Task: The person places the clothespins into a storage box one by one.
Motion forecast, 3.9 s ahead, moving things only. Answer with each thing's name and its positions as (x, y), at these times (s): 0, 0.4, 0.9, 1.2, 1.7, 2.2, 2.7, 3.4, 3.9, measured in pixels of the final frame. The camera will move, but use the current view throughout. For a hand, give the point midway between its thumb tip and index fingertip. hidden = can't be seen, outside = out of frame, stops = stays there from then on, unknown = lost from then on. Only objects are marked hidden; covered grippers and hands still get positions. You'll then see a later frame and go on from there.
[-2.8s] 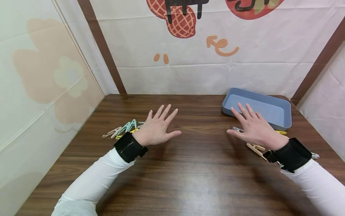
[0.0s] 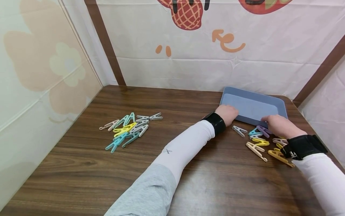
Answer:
blue plastic tray: (253, 107) (246, 107) (231, 107) (223, 108) (212, 109) (203, 110) (199, 114) (198, 121) (197, 121)
left hand: (226, 115) (215, 115) (203, 117) (197, 118) (186, 121) (173, 123) (169, 126) (168, 131) (158, 110)
right hand: (257, 123) (250, 123) (238, 121) (231, 121) (220, 121) (208, 125) (206, 131) (205, 139) (205, 140)

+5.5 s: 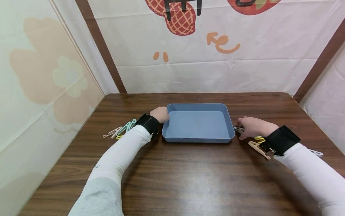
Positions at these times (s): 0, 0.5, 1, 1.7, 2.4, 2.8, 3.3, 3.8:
light gray clothespin: (239, 129) (238, 131) (231, 119) (219, 102) (214, 113) stops

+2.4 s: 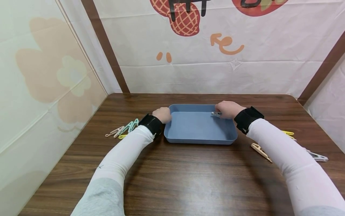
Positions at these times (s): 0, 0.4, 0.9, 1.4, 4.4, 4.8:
purple clothespins: hidden hidden hidden hidden (262, 118) (243, 106)
right hand: (213, 115) (214, 115) (213, 114) (213, 113) (257, 121) (236, 107)

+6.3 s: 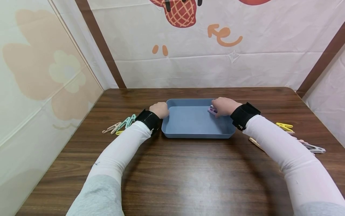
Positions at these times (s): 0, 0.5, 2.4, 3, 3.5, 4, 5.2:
turquoise clothespin: (256, 127) (256, 127) (256, 127) (255, 125) (254, 124) (254, 122) (220, 106)
right hand: (207, 112) (208, 113) (251, 114) unknown

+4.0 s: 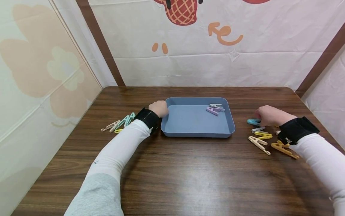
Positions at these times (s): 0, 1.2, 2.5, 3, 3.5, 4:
turquoise clothespin: (253, 122) (220, 105) (219, 117) stops
right hand: (252, 122) (218, 108) (216, 117) (222, 105) (248, 113) (256, 128)

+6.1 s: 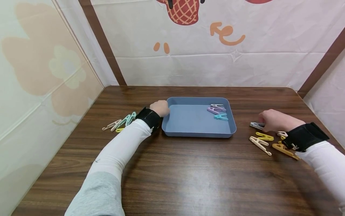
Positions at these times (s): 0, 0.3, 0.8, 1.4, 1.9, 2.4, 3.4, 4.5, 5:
light gray clothespin: hidden (250, 117) (233, 105) (221, 113) (219, 121) stops

